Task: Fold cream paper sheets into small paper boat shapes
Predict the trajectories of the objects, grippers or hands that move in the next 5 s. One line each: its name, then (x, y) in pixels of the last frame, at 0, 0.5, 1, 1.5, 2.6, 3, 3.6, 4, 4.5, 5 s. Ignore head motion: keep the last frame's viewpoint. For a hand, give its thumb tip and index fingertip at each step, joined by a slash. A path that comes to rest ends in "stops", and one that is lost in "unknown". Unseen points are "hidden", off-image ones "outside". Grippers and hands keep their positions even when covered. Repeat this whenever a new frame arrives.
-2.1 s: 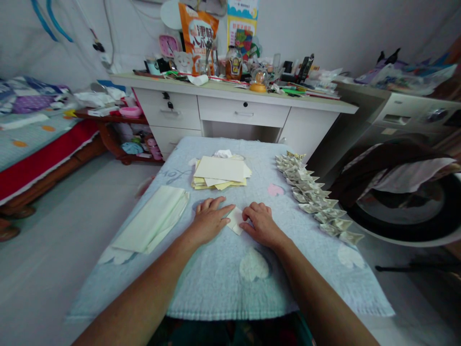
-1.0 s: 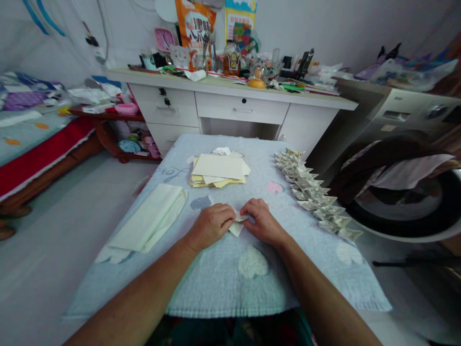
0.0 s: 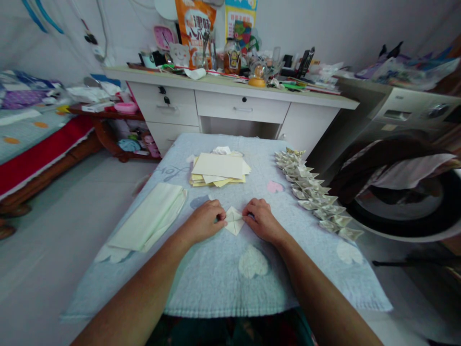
left hand: (225, 222)/(223, 224) (224, 218)/(223, 223) (223, 220)/(221, 224) (223, 217)/(222, 223) (219, 218)/(217, 223) (227, 213)/(234, 212) (230, 218)/(237, 214) (230, 218)/(236, 214) (228, 219)/(235, 213) (225, 220)/(236, 213)
right hand: (244, 217)/(243, 219) (239, 220)/(239, 217) (237, 219)/(236, 221) (238, 214)/(241, 218) (238, 214)/(243, 218) (238, 214)/(244, 218) (242, 215)/(245, 218) (251, 209)/(252, 212) (233, 216)/(243, 203) (243, 216)/(249, 200)

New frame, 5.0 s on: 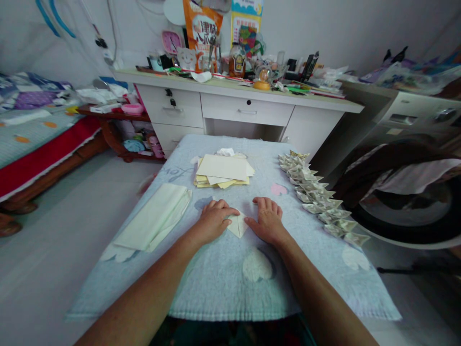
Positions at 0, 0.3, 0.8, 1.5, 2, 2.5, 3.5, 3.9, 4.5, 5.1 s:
small folded cream paper: (238, 225) (240, 224) (238, 222) (245, 207) (244, 210) (243, 218) stops
left hand: (229, 221)/(240, 214) (229, 221)/(240, 214) (233, 220)/(239, 205) (240, 209)/(234, 210) (239, 212)/(238, 211) (230, 220)/(238, 218) (237, 226)/(238, 228) (235, 223)/(233, 226) (233, 219)/(230, 223) (233, 219)/(229, 223)
right hand: (247, 218)/(253, 202) (254, 216)/(253, 204) (245, 221)/(246, 216) (245, 212)/(247, 209) (245, 215)/(246, 213) (248, 217)/(243, 216) (250, 229)/(247, 226) (246, 223)/(246, 226) (246, 218)/(249, 222) (246, 218)/(250, 222)

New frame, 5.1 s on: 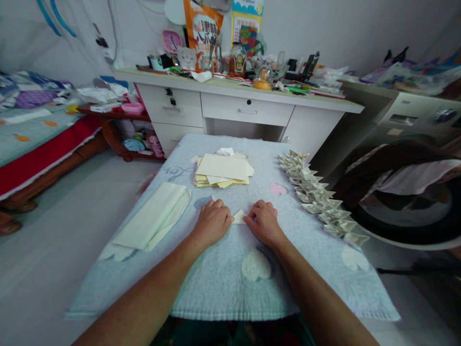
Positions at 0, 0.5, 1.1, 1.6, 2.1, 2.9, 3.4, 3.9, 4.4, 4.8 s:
small folded cream paper: (239, 218) (239, 218) (238, 219) (233, 219) (234, 219) (241, 218) (241, 219) (243, 218) (239, 207) (245, 208)
left hand: (232, 218)/(228, 222) (232, 219)/(228, 221) (232, 219)/(228, 220) (227, 219)/(225, 218) (231, 220)/(227, 218) (230, 220)/(228, 218) (234, 225)/(245, 221) (240, 223)/(245, 218) (235, 210)/(241, 206) (243, 220)/(248, 206)
right hand: (246, 218)/(250, 222) (245, 217)/(250, 222) (245, 219)/(241, 219) (238, 220)/(239, 220) (237, 219)/(239, 219) (253, 221)/(255, 208) (251, 224)/(251, 216) (248, 221)/(248, 218) (249, 210)/(253, 216) (243, 212)/(248, 211)

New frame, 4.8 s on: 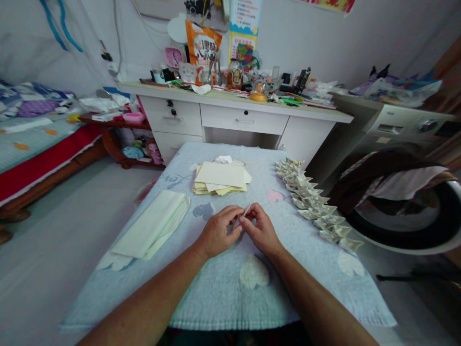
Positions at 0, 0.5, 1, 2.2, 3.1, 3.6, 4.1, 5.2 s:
small folded cream paper: (243, 215) (240, 216) (236, 220) (237, 219) (241, 222) (241, 225) (236, 220) (236, 220)
left hand: (240, 227)/(246, 213) (241, 229)/(243, 211) (237, 222)/(236, 204) (240, 221)/(237, 209) (241, 226)/(239, 228) (241, 227)/(237, 229) (237, 219)/(234, 215) (230, 225)/(237, 221)
right hand: (241, 219)/(245, 218) (240, 221)/(245, 220) (244, 222)/(237, 215) (240, 218)/(246, 221) (246, 216)/(245, 222) (243, 216)/(243, 224) (241, 219)/(244, 229) (245, 227)/(240, 222)

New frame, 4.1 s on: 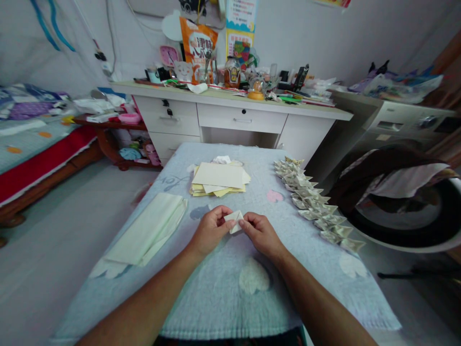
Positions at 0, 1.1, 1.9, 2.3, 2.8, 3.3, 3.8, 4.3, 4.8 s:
left hand: (236, 222)/(233, 218) (229, 227)/(235, 223) (230, 227)/(230, 230) (229, 226)/(231, 229) (228, 225)/(229, 230) (228, 226)/(228, 228) stops
right hand: (239, 222)/(243, 231) (244, 229)/(239, 224) (244, 224)/(239, 224) (245, 224)/(242, 225) (248, 227)/(244, 225) (241, 223)/(241, 223) (241, 221)/(241, 223) (238, 220)/(242, 222) (238, 219)/(242, 222)

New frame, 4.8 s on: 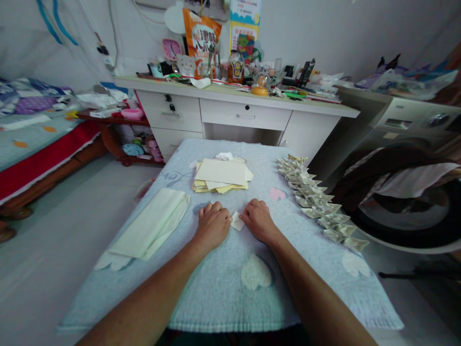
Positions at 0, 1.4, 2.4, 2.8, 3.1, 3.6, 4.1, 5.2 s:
left hand: (230, 219)/(228, 222) (232, 222)/(231, 222) (233, 221)/(231, 224) (232, 221)/(230, 223) (232, 219)/(230, 223) (231, 219)/(227, 221) (227, 214)/(232, 214) (233, 220)/(238, 214)
right hand: (240, 216)/(244, 219) (237, 220)/(234, 219) (238, 221)/(238, 218) (238, 220)/(239, 220) (242, 217)/(243, 220) (241, 217)/(245, 219) (241, 217)/(245, 218) (249, 217)/(249, 211)

